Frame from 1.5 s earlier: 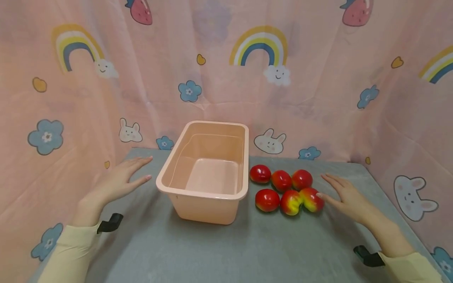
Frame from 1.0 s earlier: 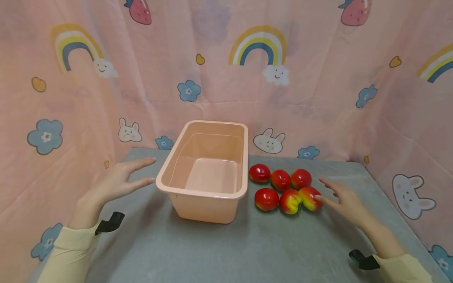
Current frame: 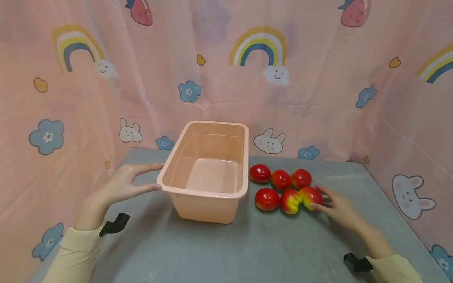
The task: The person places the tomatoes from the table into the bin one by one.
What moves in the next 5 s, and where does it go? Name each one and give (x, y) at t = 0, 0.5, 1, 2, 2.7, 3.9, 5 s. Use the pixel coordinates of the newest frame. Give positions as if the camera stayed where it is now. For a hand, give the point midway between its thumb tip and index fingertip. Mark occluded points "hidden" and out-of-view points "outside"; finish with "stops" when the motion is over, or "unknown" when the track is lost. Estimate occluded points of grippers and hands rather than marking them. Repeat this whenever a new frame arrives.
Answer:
red and yellow tomato: (311, 199) (311, 199) (312, 197) (315, 182) (305, 171) (282, 154) (247, 143)
right hand: (318, 195) (317, 195) (320, 194) (323, 181) (312, 168) (289, 152) (255, 140)

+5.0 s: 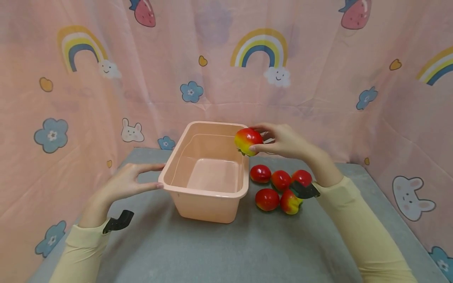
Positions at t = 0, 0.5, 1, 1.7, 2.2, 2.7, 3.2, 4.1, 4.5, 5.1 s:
red and yellow tomato: (248, 142) (233, 142) (209, 187) stops
right hand: (256, 140) (240, 140) (232, 140) (252, 144) (271, 151) (281, 159) (289, 169) (301, 182) (304, 188) (302, 195)

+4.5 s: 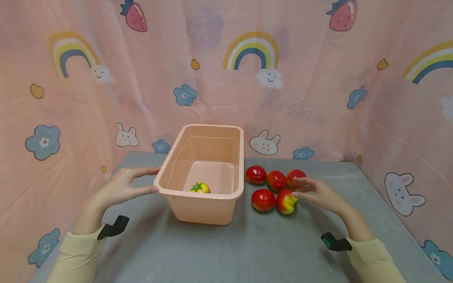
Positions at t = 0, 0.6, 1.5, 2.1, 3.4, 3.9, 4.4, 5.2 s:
red and yellow tomato: (287, 202) (287, 202) (287, 201) (289, 199) (285, 183) (281, 176) (278, 171) (270, 162)
right hand: (298, 187) (297, 194) (294, 198) (297, 196) (294, 180) (289, 172) (286, 169) (278, 161)

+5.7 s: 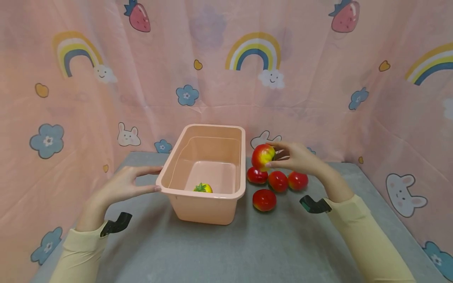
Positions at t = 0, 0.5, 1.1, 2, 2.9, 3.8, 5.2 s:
red and yellow tomato: (263, 157) (255, 152) (246, 146) (226, 142) (211, 181) stops
right hand: (272, 155) (263, 151) (254, 146) (235, 142) (249, 148) (262, 168) (271, 192)

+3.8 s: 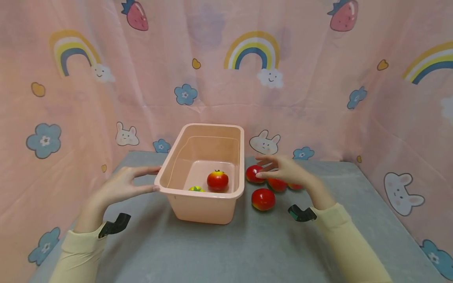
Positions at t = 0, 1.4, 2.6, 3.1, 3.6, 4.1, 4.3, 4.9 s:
red and yellow tomato: (263, 200) (263, 200) (263, 197) (264, 197) (266, 194) (269, 187) (268, 183) (270, 175)
right hand: (261, 167) (270, 192) (269, 194) (269, 194) (272, 191) (274, 183) (275, 180) (275, 171)

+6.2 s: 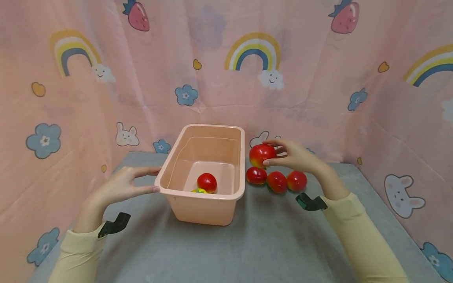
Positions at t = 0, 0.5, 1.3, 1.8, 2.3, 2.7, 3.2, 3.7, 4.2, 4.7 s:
red and yellow tomato: (263, 156) (255, 150) (239, 142) (231, 142) (216, 188) (216, 188) hidden hidden hidden hidden
right hand: (269, 154) (263, 148) (246, 140) (238, 139) (237, 136) (246, 139) (262, 143) (273, 148) (284, 153) (292, 157)

